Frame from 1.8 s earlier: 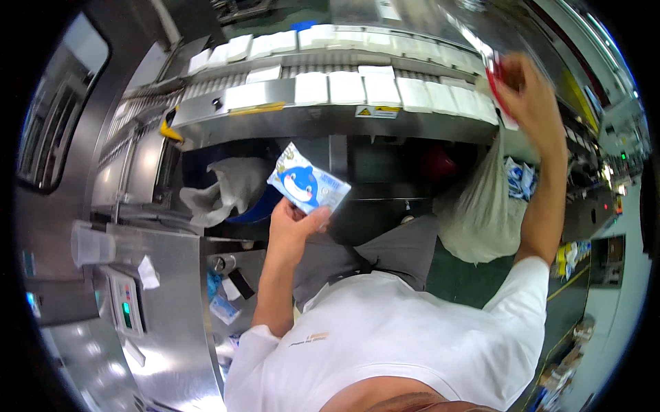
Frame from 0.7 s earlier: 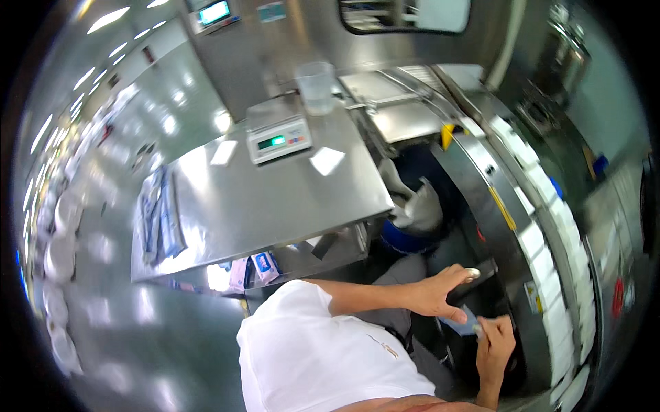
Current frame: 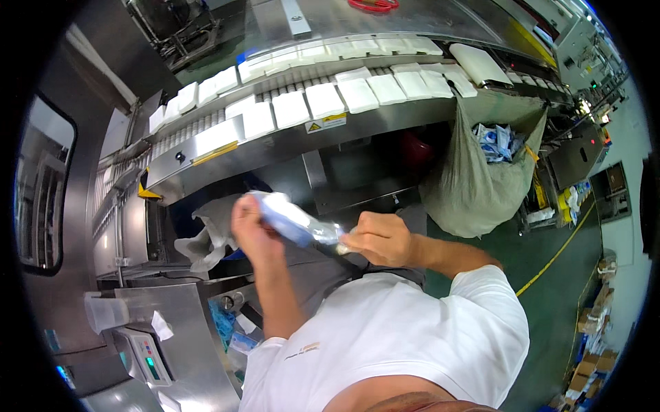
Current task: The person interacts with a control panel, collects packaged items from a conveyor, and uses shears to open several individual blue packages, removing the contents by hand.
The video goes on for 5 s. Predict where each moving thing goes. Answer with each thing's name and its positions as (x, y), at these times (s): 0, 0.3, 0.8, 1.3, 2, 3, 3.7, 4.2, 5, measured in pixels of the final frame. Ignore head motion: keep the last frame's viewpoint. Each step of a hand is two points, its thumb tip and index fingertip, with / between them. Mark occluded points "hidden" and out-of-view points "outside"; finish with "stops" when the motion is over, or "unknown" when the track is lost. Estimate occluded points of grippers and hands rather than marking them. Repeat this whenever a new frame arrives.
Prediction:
blue dolphin-print wipe packet: (289, 218) (306, 215) (324, 202) (342, 232) (422, 187) hidden hidden hidden hidden
white folded wipe stack: hidden (326, 209) (356, 194) (382, 208) (339, 163) (358, 182) (353, 195) (344, 179) hidden
left hand: (251, 197)/(258, 197) (291, 187)/(293, 183) (301, 184)/(304, 183) (371, 221)/(371, 202) (340, 171)/(339, 167) (348, 223)/(323, 170) (353, 210)/(340, 189) (333, 210)/(312, 182) (288, 248)/(273, 237)
right hand: (347, 243)/(345, 237) (368, 222)/(366, 199) (374, 199)/(374, 185) (401, 200)/(395, 194) (436, 193)/(437, 194) (369, 181)/(364, 157) (368, 191)/(358, 176) (356, 172)/(350, 162) (364, 60)/(368, 59)

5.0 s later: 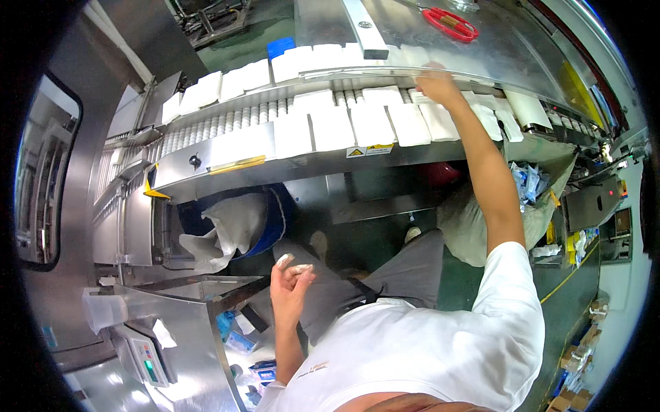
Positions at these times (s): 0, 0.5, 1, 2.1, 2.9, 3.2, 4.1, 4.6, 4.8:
red-handled scissors: (443, 22) (443, 22) (443, 22) (443, 22) (443, 22) (443, 22) (284, 154) (191, 403) (178, 398)
left hand: (308, 274)/(292, 259) (304, 273)/(292, 260) (193, 323)/(184, 321) outside (163, 374)/(150, 380) (202, 353)/(180, 352) outside outside (148, 408)/outside
right hand: (413, 78)/(416, 76) (400, 117)/(395, 103) (348, 141)/(342, 127) (327, 164)/(317, 153) (391, 214)/(387, 201) (518, 60)/(520, 39) (287, 190)/(268, 169) outside outside/(186, 411)

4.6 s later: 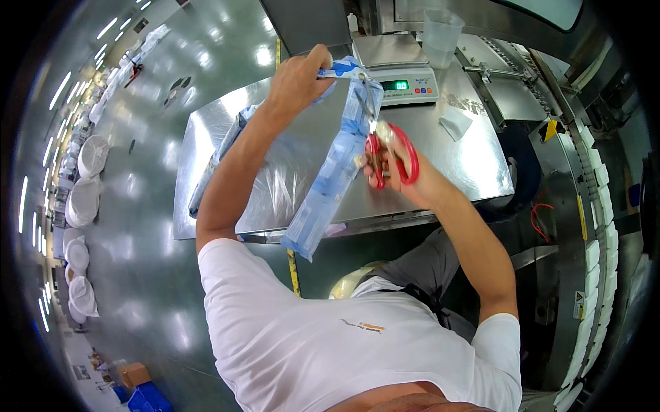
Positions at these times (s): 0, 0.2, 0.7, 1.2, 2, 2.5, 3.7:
red-handled scissors: (382, 139) (373, 117) (385, 110) (384, 117) (433, 152) (632, 293) hidden
long strip of blue packets: (340, 160) (336, 159) (342, 146) (343, 143) (361, 126) (389, 94) (398, 125)
left hand: (333, 75)/(322, 65) (335, 60)/(326, 51) (356, 79)/(348, 64) (347, 95)/(345, 87) (341, 85)/(344, 76) (406, 166)/(399, 145) (408, 187)/(415, 193)
right hand: (387, 133)/(367, 147) (372, 105)/(361, 126) (393, 94)/(375, 123) (378, 109)/(376, 123) (428, 158)/(434, 149) (624, 293)/(629, 298) (409, 268)/(427, 249)

